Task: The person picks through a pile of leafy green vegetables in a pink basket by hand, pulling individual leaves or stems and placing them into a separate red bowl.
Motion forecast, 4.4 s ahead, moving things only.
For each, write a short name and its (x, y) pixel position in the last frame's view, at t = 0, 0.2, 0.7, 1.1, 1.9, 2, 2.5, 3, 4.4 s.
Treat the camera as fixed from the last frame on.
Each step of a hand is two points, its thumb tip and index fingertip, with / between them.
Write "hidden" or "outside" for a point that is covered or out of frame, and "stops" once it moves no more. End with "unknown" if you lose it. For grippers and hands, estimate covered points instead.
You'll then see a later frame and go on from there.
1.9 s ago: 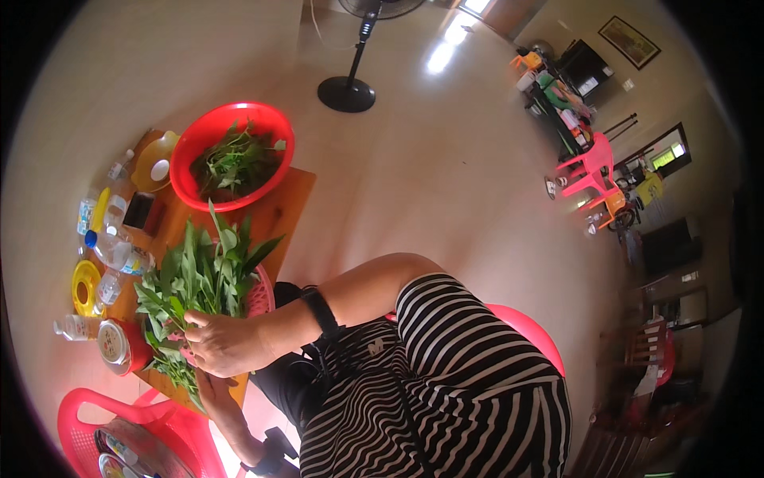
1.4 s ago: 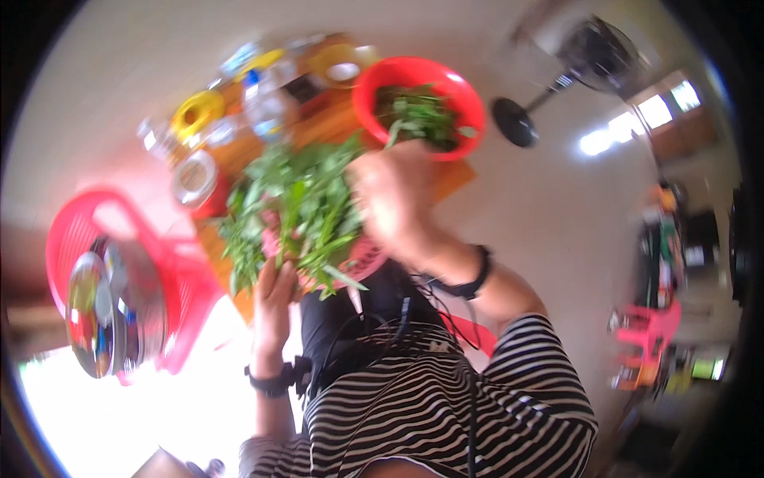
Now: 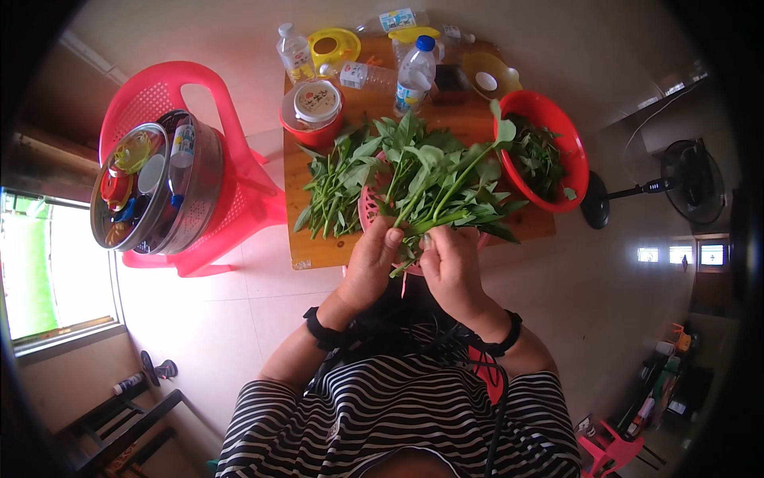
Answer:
large-leafed water spinach stalk: (439, 201) (445, 204) (396, 205) (351, 244) (391, 250) (389, 248) (392, 250) (390, 254) (322, 161)
few plucked green leaves: hidden hidden hidden hidden hidden hidden (450, 280) (461, 277) (532, 147)
left hand: (399, 231)/(404, 228) (407, 232)/(409, 225) (358, 211)/(376, 216) (360, 229)/(352, 255) (388, 261)/(369, 279) (386, 259)/(368, 276) (385, 254)/(376, 275) (375, 256)/(389, 274) (312, 207)/(311, 197)
right hand: (429, 245)/(426, 238) (447, 230)/(441, 244) (480, 227)/(465, 233) (464, 232)/(450, 241) (425, 271)/(431, 273) (431, 279)/(435, 276) (454, 227)/(448, 225) (448, 238)/(445, 218) (512, 162)/(537, 143)

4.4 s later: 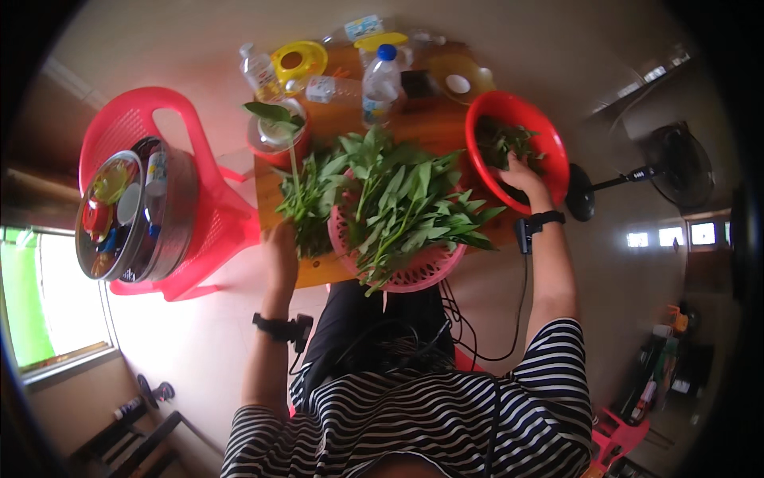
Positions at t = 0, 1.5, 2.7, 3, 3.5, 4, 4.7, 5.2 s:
leafy water spinach sprig: hidden (355, 190) (371, 263) (402, 243) (406, 242) (413, 278) (396, 269) (384, 272)
left hand: (288, 227)/(287, 217) (347, 215)/(349, 205) (365, 285)/(376, 282) (370, 289)/(378, 264) (353, 263)/(359, 266) (365, 272)/(367, 273) (373, 277)/(373, 271) (375, 276)/(376, 276)
right hand: (491, 165)/(516, 144) (432, 246)/(422, 226) (402, 280)/(395, 252) (413, 251)/(408, 246) (417, 270)/(409, 248) (410, 295)/(400, 288) (409, 286)/(411, 280) (425, 260)/(425, 250)

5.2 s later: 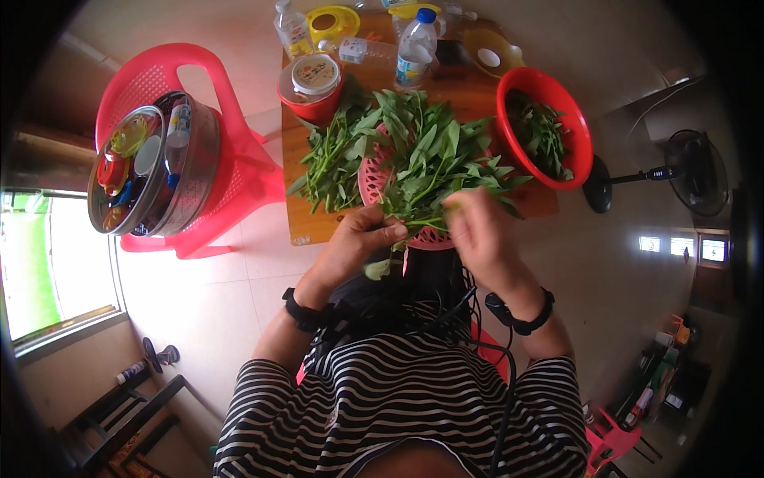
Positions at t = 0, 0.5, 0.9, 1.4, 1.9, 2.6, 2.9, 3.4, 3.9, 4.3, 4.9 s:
leafy water spinach sprig: (412, 223) (397, 223) (264, 150) hidden hidden hidden hidden hidden hidden hidden hidden
leafy water spinach sprig: hidden hidden hidden hidden (419, 183) (416, 192) (431, 227) (418, 237) (314, 136) hidden hidden
handful of plucked green leaves: (449, 261) (453, 249) (512, 225) (508, 237) (507, 241) (489, 241) (471, 264) (455, 283) (485, 243) (490, 248) (490, 253)
left hand: (402, 228)/(402, 230) (394, 227)/(403, 231) (291, 151)/(305, 151) (337, 167)/(340, 145) (419, 190)/(413, 180) (381, 199)/(391, 197) (402, 223)/(409, 225) (411, 232)/(410, 242) (316, 160)/(319, 151) (363, 169)/(367, 156) (421, 175)/(414, 164)
right hand: (455, 213)/(455, 203) (452, 199)/(450, 203) (534, 181)/(520, 182) (529, 193)/(515, 197) (529, 199)/(517, 200) (509, 191)/(494, 194) (467, 194)/(448, 218) (439, 236)/(444, 230) (493, 200)/(482, 204) (499, 208)/(489, 209) (500, 213)/(492, 213)

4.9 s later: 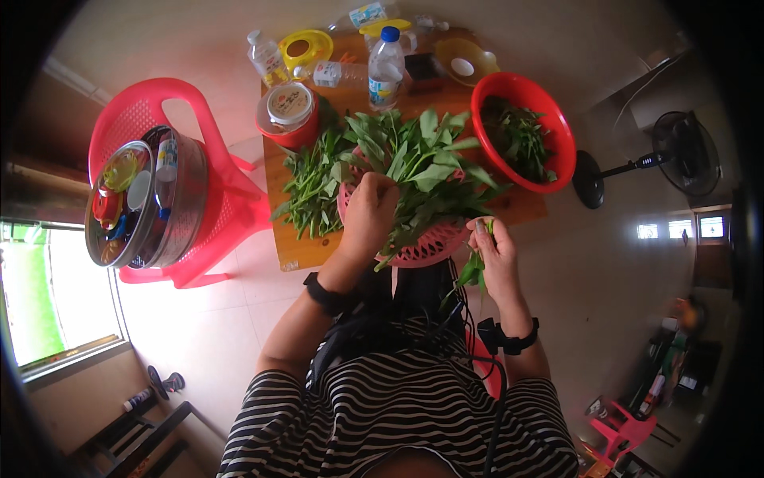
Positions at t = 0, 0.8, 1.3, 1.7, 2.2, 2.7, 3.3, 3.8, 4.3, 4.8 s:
branching water spinach stalk: (418, 167) (397, 172) (402, 193) (403, 196) (400, 215) (406, 219) (411, 220) (383, 244) (393, 264) (390, 262)
handful of plucked green leaves: (473, 265) (465, 267) (509, 250) (518, 239) (445, 224) (458, 238) (472, 254) (474, 281) (484, 292) (477, 289)
left hand: (397, 195)/(390, 185) (371, 203)/(374, 202) (370, 214)/(377, 210) (367, 218)/(374, 215) (371, 228)/(376, 220) (372, 232)/(372, 220) (375, 234)/(374, 226) (360, 242)/(364, 247) (367, 257)/(372, 248) (365, 259)/(370, 250)
right hand: (480, 224)/(471, 226) (469, 221)/(459, 223) (544, 190)/(523, 187) (541, 191)/(535, 174) (446, 226)/(452, 216) (447, 236)/(454, 230) (487, 207)/(487, 203) (467, 209)/(445, 223) (446, 254)/(443, 271) (447, 244)/(431, 248)

